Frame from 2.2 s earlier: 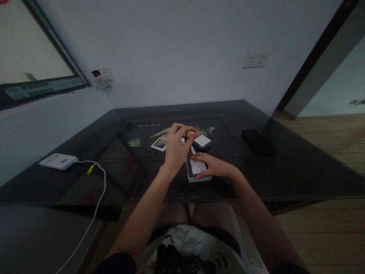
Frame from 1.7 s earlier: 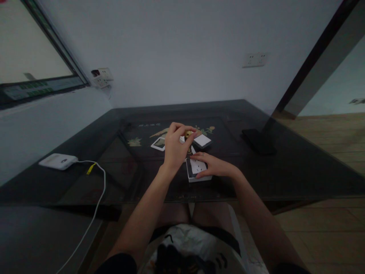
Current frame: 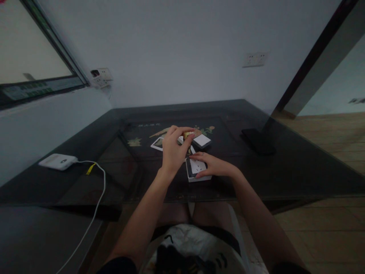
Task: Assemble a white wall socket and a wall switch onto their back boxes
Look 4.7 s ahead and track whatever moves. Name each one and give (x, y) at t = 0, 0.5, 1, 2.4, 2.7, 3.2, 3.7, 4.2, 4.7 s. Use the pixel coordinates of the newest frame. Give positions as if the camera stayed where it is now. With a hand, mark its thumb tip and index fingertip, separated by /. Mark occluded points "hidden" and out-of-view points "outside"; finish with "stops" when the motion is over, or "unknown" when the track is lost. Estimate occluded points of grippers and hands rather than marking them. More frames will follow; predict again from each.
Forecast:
yellow and black screwdriver: (189, 148) (187, 148) (189, 148) (186, 147) (168, 149) (171, 161) (171, 162) (168, 171) (168, 171)
white socket cover frame: (193, 150) (193, 150) (193, 150) (193, 150) (193, 150) (193, 150) (193, 150) (181, 153) (182, 152)
left hand: (192, 134)/(194, 130) (190, 135)/(192, 134) (191, 138)/(197, 132) (184, 134)/(186, 129) (170, 135)/(170, 135) (175, 147)/(175, 148) (176, 147)/(176, 148) (182, 160)/(182, 146) (183, 161)/(184, 147)
right hand: (195, 179)/(188, 158) (196, 179)/(188, 158) (195, 179)/(187, 158) (196, 179)/(188, 158) (196, 178)/(187, 158) (195, 178)/(187, 158) (198, 153)/(195, 150) (201, 147)/(198, 149) (200, 147)/(198, 149)

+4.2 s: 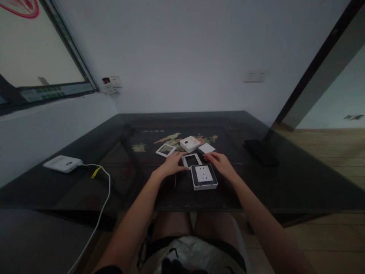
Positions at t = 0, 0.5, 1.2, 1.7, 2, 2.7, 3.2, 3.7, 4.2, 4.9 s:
white socket cover frame: (192, 161) (192, 160) (192, 154) (198, 151) (199, 152) (205, 172) stops
left hand: (187, 168)/(188, 154) (188, 169)/(190, 154) (188, 164)/(187, 147) (193, 163)/(191, 142) (194, 165)/(191, 141) (199, 184)/(200, 163) (199, 188)/(200, 166) stops
right hand: (207, 155)/(204, 157) (207, 155)/(204, 157) (208, 155)/(205, 155) (208, 156)/(208, 145) (208, 156)/(207, 146) (213, 181)/(206, 164) (212, 185)/(207, 165) stops

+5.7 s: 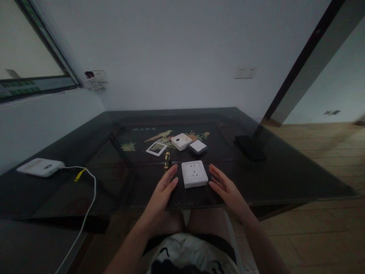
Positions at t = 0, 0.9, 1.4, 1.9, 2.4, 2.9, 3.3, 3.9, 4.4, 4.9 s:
white wall socket module: (194, 171) (222, 149) (219, 134) stops
white square back box: (196, 184) (223, 158) (221, 141) stops
white socket cover frame: (194, 171) (222, 149) (219, 134) stops
white square back box: (181, 142) (181, 142) (181, 142) (181, 142) (183, 141) (181, 141) (182, 145) (189, 165) stops
left hand: (176, 179)/(177, 166) (223, 157)/(220, 146) (220, 142)/(218, 133) (221, 145)/(220, 135) (181, 144)/(184, 139) (182, 148)/(177, 136) (181, 151)/(175, 139) (189, 177)/(181, 157) (185, 174)/(184, 151) (177, 150)/(179, 148)
right hand: (210, 183)/(210, 165) (230, 155)/(228, 149) unknown

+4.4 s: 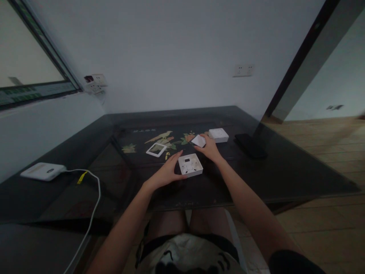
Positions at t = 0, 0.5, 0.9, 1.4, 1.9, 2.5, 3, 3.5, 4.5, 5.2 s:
yellow and black screwdriver: (167, 158) (167, 158) (167, 158) (160, 166) (172, 146) (198, 137) (192, 140) (191, 140) (192, 141) (215, 147)
dark wall switch module: (199, 142) (196, 142) (174, 149) (153, 139) (154, 140) (167, 149) (168, 149) (168, 150) (168, 150) (188, 159)
white switch rocker cover: (201, 140) (198, 139) (178, 149) (156, 137) (157, 137) (171, 147) (171, 147) (171, 148) (172, 148) (192, 158)
white switch rocker cover: (196, 142) (194, 141) (171, 146) (149, 138) (150, 139) (164, 148) (163, 148) (164, 149) (165, 150) (185, 157)
left hand: (185, 174)/(184, 151) (176, 150)/(179, 148) (176, 146)/(173, 141) (153, 135)/(152, 135) (154, 137)/(147, 129) (171, 148)/(166, 141) (170, 147)/(165, 140) (170, 147)/(166, 141) (172, 147)/(169, 145) (192, 169)/(187, 147)
right hand: (195, 146)/(199, 135) (193, 147)/(196, 134) (173, 157)/(171, 138) (164, 157)/(168, 151) (178, 139)/(178, 137) (202, 133)/(209, 132) (196, 137)/(202, 135) (197, 137)/(202, 136) (198, 138)/(203, 137) (218, 142)/(224, 140)

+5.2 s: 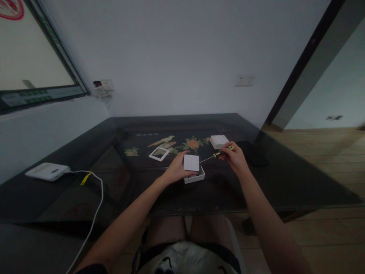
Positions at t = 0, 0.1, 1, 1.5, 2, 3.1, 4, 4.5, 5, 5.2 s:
yellow and black screwdriver: (219, 154) (219, 156) (218, 157) (220, 156) (218, 156) (219, 160) (220, 168) (218, 175) (218, 174) (218, 165)
white switch rocker cover: (195, 163) (196, 166) (196, 165) (196, 166) (196, 166) (196, 166) (195, 165) (196, 166) (184, 153) (184, 153)
left hand: (195, 174)/(190, 152) (196, 176)/(191, 155) (190, 173)/(189, 155) (193, 175)/(192, 158) stops
right hand: (221, 149)/(226, 147) (221, 150)/(226, 149) (220, 151)/(225, 149) (222, 151)/(227, 149) (220, 150)/(226, 149) (222, 158)/(223, 156) (219, 169)/(216, 168) (218, 177)/(216, 175) (219, 174)/(215, 173) (218, 165)/(215, 164)

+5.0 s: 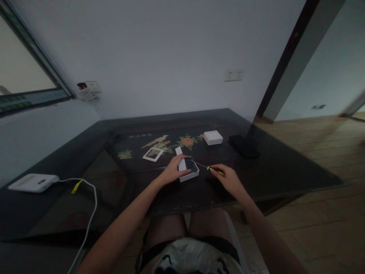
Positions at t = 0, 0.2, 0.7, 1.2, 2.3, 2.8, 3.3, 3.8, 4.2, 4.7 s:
yellow and black screwdriver: (212, 169) (211, 160) (179, 145) (151, 150) (155, 164) (157, 162) (158, 170) (153, 162) (161, 163) (161, 165)
white switch rocker cover: (182, 166) (182, 164) (181, 164) (181, 164) (181, 164) (181, 164) (182, 164) (183, 157) (176, 150) (177, 151)
left hand: (190, 171)/(189, 157) (188, 166)/(188, 156) (175, 151)/(178, 150) (155, 154)/(155, 153) (153, 166)/(156, 163) (155, 165)/(157, 161) (158, 171)/(160, 169) (154, 164)/(155, 162) (166, 153)/(166, 153) (164, 156)/(164, 157)
right hand: (212, 170)/(209, 169) (211, 161)/(208, 160) (183, 150)/(179, 142) (182, 167)/(179, 154) (181, 172)/(178, 158) (181, 172)/(178, 158) (181, 171)/(179, 158) (182, 163)/(181, 152) (172, 156)/(173, 147) (175, 153)/(174, 145)

